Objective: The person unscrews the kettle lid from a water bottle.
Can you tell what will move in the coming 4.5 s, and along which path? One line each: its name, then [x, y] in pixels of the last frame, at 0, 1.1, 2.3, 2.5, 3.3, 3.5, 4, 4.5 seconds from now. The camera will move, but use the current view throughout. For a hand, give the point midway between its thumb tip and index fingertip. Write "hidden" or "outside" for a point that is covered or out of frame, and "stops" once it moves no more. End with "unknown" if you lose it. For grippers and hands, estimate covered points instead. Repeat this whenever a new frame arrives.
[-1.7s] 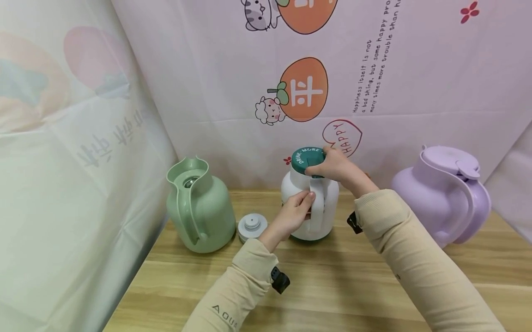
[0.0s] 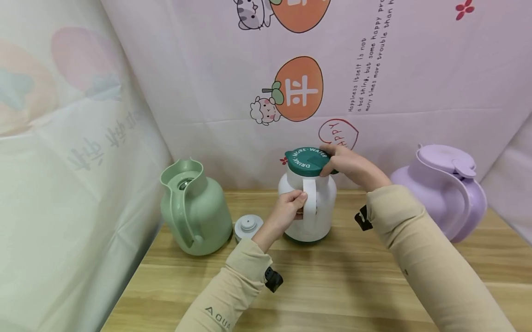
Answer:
right hand: [325, 160] [309, 161] [313, 161] [310, 162] [318, 159] stops

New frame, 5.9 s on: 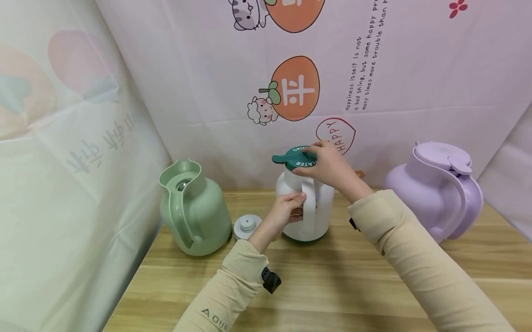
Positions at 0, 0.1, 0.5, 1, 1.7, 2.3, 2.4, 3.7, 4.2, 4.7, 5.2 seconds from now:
right hand: [305, 161] [309, 159] [316, 160] [317, 160] [326, 158] [316, 160] [317, 159] [314, 162] [309, 157] [308, 157] [304, 160]

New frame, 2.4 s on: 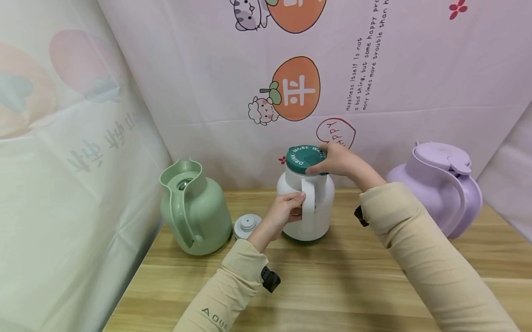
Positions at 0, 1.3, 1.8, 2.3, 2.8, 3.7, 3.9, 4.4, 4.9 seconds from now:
right hand: [318, 159] [314, 162] [309, 156] [308, 157] [304, 160] [303, 155] [310, 158] [314, 160] [305, 159]

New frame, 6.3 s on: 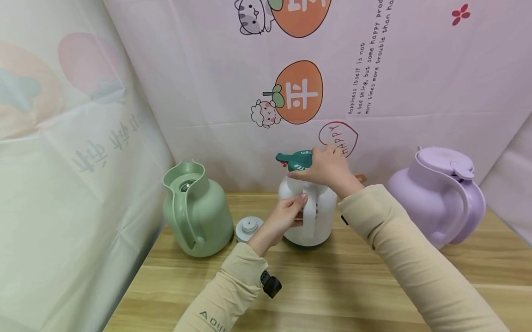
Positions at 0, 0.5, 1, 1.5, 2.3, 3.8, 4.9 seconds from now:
dark green kettle lid with white stopper: [303, 163] [307, 164] [306, 165] [304, 164] [315, 154] [350, 176] [355, 185]
right hand: [309, 165] [319, 166] [312, 156] [306, 161] [317, 148] [355, 166] [360, 175]

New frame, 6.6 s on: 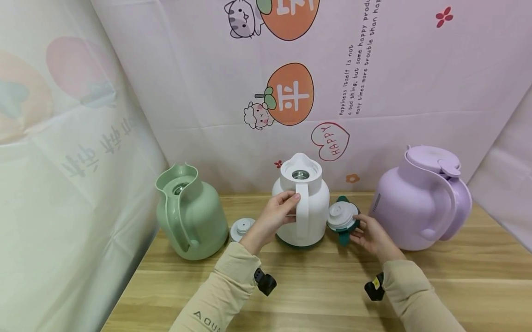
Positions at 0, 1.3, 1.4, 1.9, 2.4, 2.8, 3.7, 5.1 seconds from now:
left hand: [306, 195] [300, 189] [300, 190] [300, 190] [300, 191] [300, 192] [299, 191] [391, 220]
right hand: [362, 215] [358, 216] [357, 217] [352, 218] [357, 227] [359, 228] [361, 228] [451, 144]

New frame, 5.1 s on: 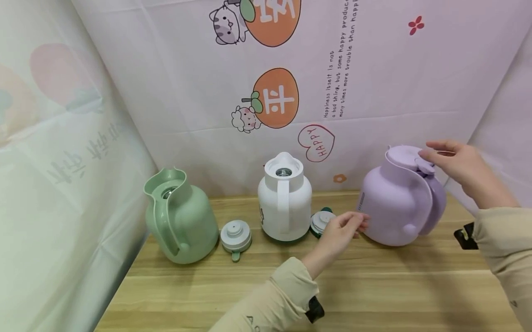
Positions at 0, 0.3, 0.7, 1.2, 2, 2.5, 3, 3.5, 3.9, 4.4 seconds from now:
purple thermos kettle: [401, 196] [401, 196] [400, 197] [399, 196] [395, 198] [397, 200] [394, 203] [393, 206] stops
left hand: [372, 216] [402, 216] [415, 210] [423, 210] [421, 202] [409, 201] [409, 204] [407, 209] stops
right hand: [426, 143] [429, 152] [420, 161] unknown

